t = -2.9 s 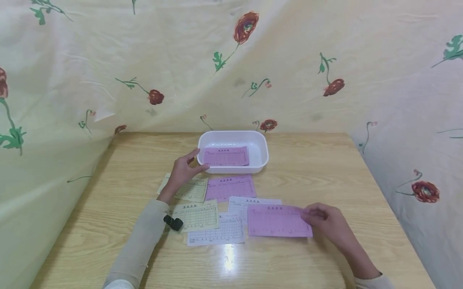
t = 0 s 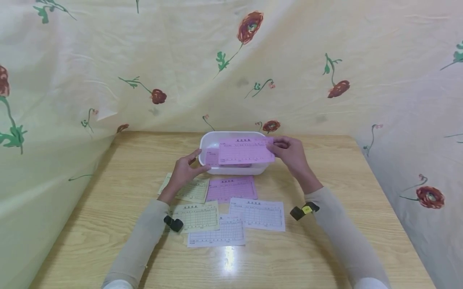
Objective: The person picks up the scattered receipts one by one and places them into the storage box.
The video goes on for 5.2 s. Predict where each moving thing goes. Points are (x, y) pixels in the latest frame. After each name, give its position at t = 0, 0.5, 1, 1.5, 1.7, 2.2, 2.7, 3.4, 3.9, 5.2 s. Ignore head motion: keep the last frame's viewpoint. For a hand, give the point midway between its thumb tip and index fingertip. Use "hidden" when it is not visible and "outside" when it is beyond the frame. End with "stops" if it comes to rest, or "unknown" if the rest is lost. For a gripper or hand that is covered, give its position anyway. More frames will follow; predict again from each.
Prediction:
pink receipt: (246, 151) (238, 144) (231, 150) (227, 156) stops
right hand: (277, 143) (266, 137) (255, 143) (250, 146) (249, 146) (253, 143) (267, 157) (283, 183) (287, 195) (285, 206)

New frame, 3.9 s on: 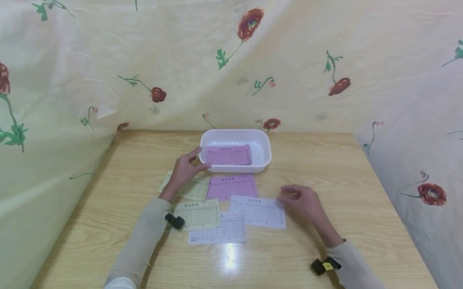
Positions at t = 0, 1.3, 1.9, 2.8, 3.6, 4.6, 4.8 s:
white receipt: (258, 212) (257, 212) (259, 209) (264, 194) (258, 171) (245, 148) (243, 146)
right hand: (287, 194) (285, 205) (286, 199) (294, 185) (289, 162) (274, 140) (271, 138)

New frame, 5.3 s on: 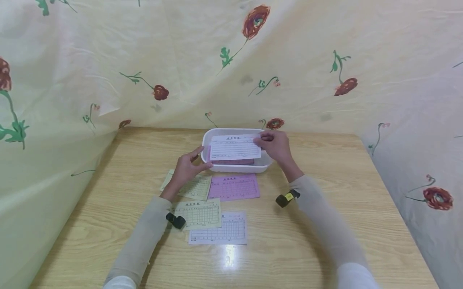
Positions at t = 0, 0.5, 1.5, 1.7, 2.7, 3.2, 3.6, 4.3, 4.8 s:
white receipt: (236, 147) (230, 148) (229, 161) stops
right hand: (264, 139) (258, 139) (263, 134) (266, 135) (270, 173) (267, 181) (263, 182) (260, 182) (258, 184)

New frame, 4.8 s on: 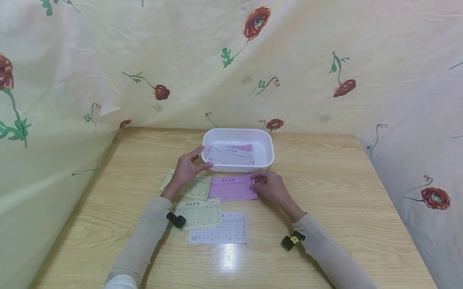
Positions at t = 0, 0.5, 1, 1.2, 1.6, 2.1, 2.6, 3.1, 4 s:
pink receipt: (233, 188) (233, 190) (235, 190) (238, 189) (243, 187) (246, 184) (247, 171) (248, 155) (239, 144)
right hand: (258, 184) (261, 182) (264, 184) (266, 183) (272, 181) (277, 177) (280, 166) (281, 153) (269, 142)

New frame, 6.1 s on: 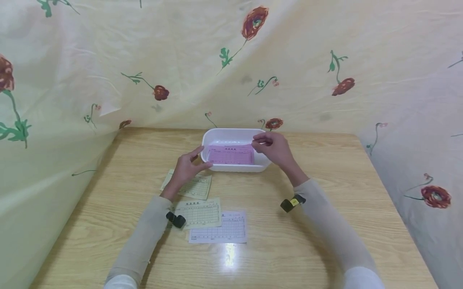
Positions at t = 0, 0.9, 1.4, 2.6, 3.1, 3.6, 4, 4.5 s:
white receipt: (221, 229) (221, 229) (221, 229) (220, 229) (223, 227) (228, 224) (235, 217) (250, 205)
right hand: (260, 142) (263, 180) (259, 200) (250, 216) (251, 216) (254, 209) (261, 202) (276, 193)

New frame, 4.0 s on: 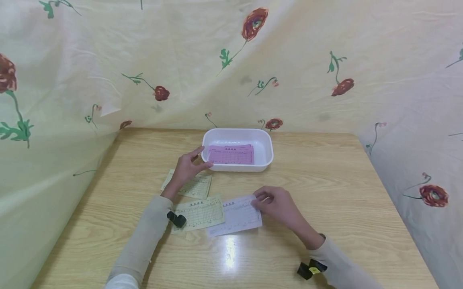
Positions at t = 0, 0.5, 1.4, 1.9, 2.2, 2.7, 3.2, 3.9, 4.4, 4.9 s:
white receipt: (235, 216) (250, 204) (250, 187) (251, 168) (249, 159) (244, 152) (239, 147) (230, 150) (228, 154) (229, 155)
right hand: (261, 202) (276, 192) (284, 175) (284, 159) (283, 152) (276, 144) (269, 139) (255, 140) stops

